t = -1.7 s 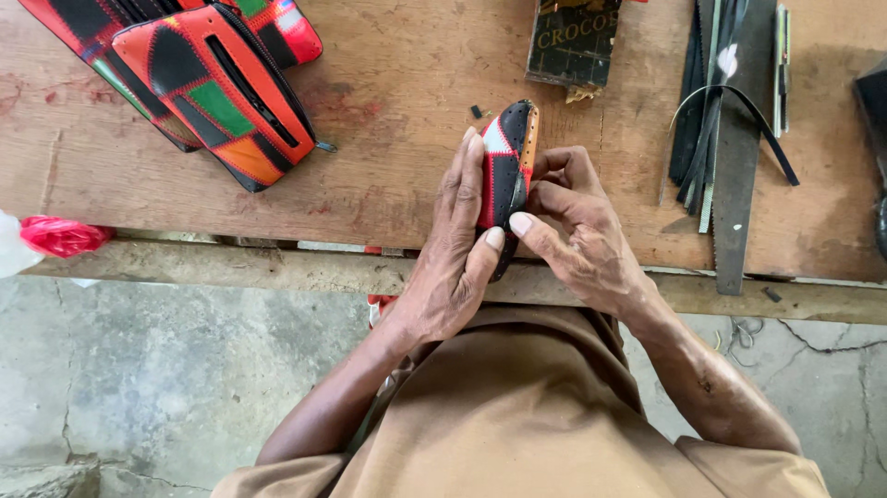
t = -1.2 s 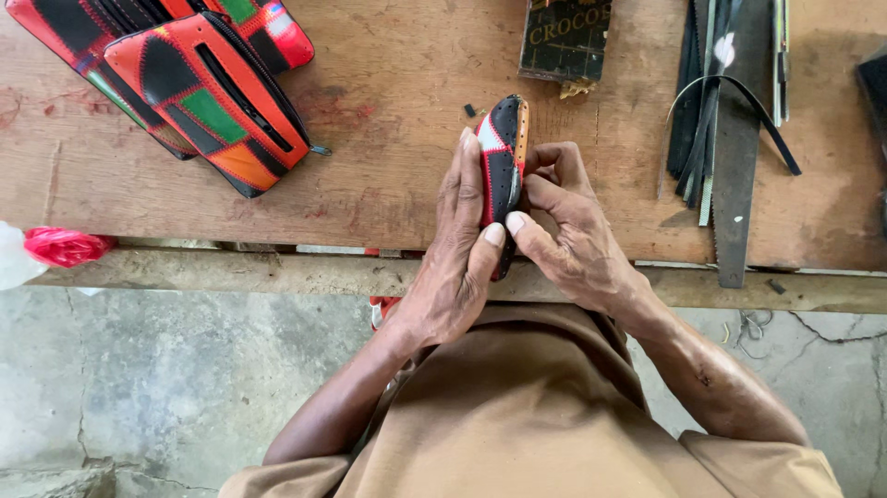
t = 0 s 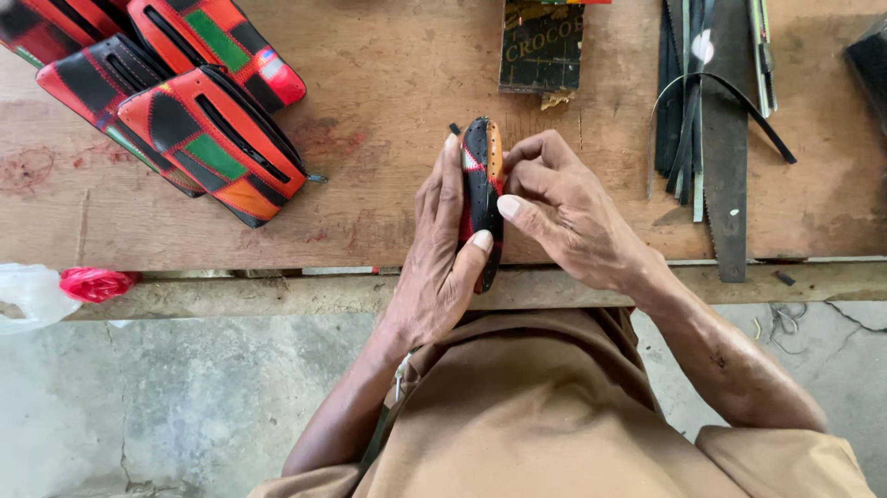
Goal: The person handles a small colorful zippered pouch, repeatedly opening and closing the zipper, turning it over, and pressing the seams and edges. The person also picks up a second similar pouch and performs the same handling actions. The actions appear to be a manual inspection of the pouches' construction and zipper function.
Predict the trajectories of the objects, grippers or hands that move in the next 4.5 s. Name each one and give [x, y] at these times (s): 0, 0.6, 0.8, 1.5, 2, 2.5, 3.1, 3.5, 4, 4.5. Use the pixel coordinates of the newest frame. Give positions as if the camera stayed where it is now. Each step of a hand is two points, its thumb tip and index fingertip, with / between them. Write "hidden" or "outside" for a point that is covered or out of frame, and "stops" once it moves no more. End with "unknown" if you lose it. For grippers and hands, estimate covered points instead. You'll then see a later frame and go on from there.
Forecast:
colorful patchwork zippered pouch: [482, 198] [489, 201] [484, 200] [484, 213] [487, 201] [487, 208] [487, 211] [480, 233] [478, 246] [472, 175]
left hand: [482, 240]/[446, 140] [481, 230]/[460, 140] [476, 231]/[457, 139] [475, 210]/[472, 144] [483, 259]/[448, 158] [478, 258]/[465, 156] [477, 252]/[458, 155] [486, 255]/[468, 158] [484, 216]/[459, 158] [481, 222]/[439, 178]
right hand: [501, 209]/[500, 198] [499, 214]/[503, 204] [497, 212]/[500, 202] [501, 203]/[494, 195] [507, 230]/[502, 215] [495, 228]/[485, 207] [502, 249]/[521, 230] [503, 224]/[525, 226] [502, 216]/[512, 207] [490, 226]/[496, 167]

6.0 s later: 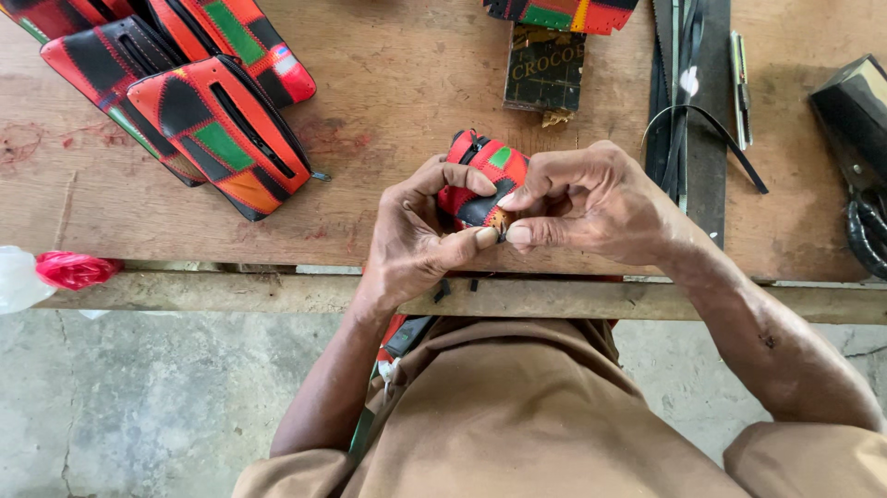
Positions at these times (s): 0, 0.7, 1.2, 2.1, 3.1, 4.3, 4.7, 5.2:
colorful patchwork zippered pouch: [482, 183] [461, 183] [474, 192] [479, 203] [476, 204] [480, 206] [467, 195] [473, 194]
left hand: [497, 234]/[487, 190] [495, 243]/[486, 193] [481, 243]/[487, 176] [489, 271]/[497, 197] [479, 270]/[471, 222] [474, 268]/[455, 224] [489, 255]/[463, 214] [477, 246]/[458, 186]
right hand: [519, 241]/[511, 215] [510, 237]/[510, 209] [511, 242]/[502, 202] [516, 256]/[506, 236] [503, 271]/[506, 251] [503, 274]/[512, 253] [502, 244]/[516, 235] [505, 240]/[500, 199]

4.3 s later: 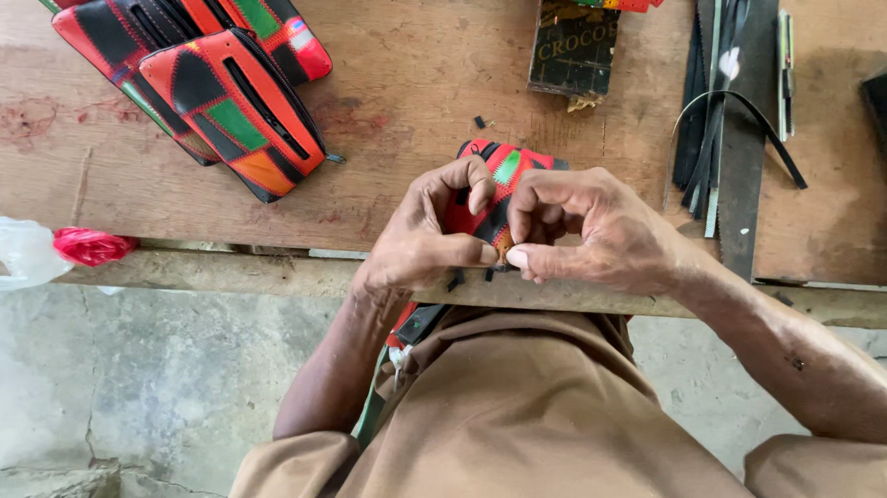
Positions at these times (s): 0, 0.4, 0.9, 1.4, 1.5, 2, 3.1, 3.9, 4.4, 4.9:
colorful patchwork zippered pouch: [496, 194] [483, 182] [490, 181] [493, 172] [504, 173] [501, 171] [506, 160] [523, 171] [521, 169] [521, 177]
left hand: [488, 258]/[469, 213] [504, 246]/[478, 202] [493, 237]/[474, 173] [499, 212]/[485, 156] [503, 213]/[494, 152] [510, 220]/[500, 137] [487, 249]/[511, 240] [493, 222]/[489, 166] [495, 229]/[496, 174] [500, 238]/[503, 183]
right hand: [518, 265]/[528, 244] [518, 234]/[533, 225] [522, 231]/[519, 187] [555, 196]/[544, 150] [559, 190]/[554, 139] [562, 174]/[558, 147] [510, 190]/[515, 103] [509, 235]/[509, 188] [521, 229]/[516, 204] [514, 236]/[515, 220]

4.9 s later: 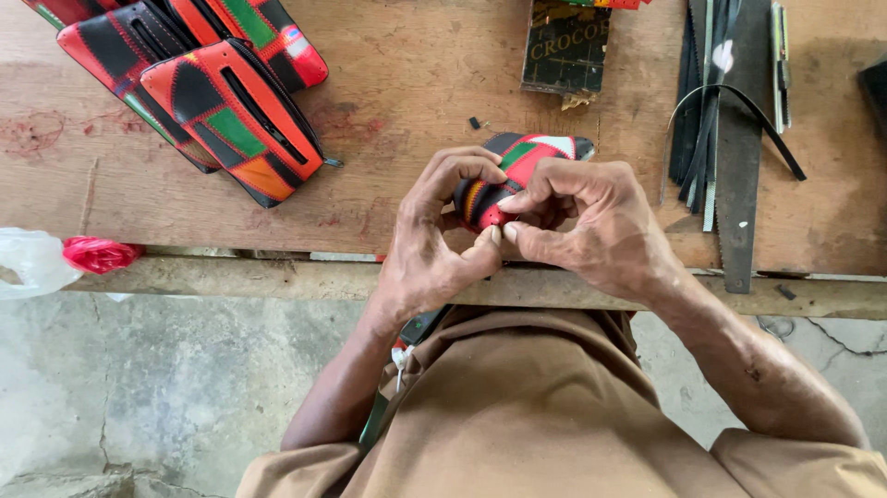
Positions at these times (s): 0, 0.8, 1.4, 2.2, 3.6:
colorful patchwork zippered pouch: [516, 174] [523, 178] [519, 186] [501, 191] [493, 197]
left hand: [496, 235]/[497, 181] [490, 237]/[500, 188] [511, 244]/[529, 188] [498, 227]/[517, 173] [500, 216]/[508, 168]
right hand: [510, 233]/[510, 217] [516, 241]/[512, 224] [545, 232]/[538, 211] [526, 219]/[518, 197] [527, 208]/[527, 199]

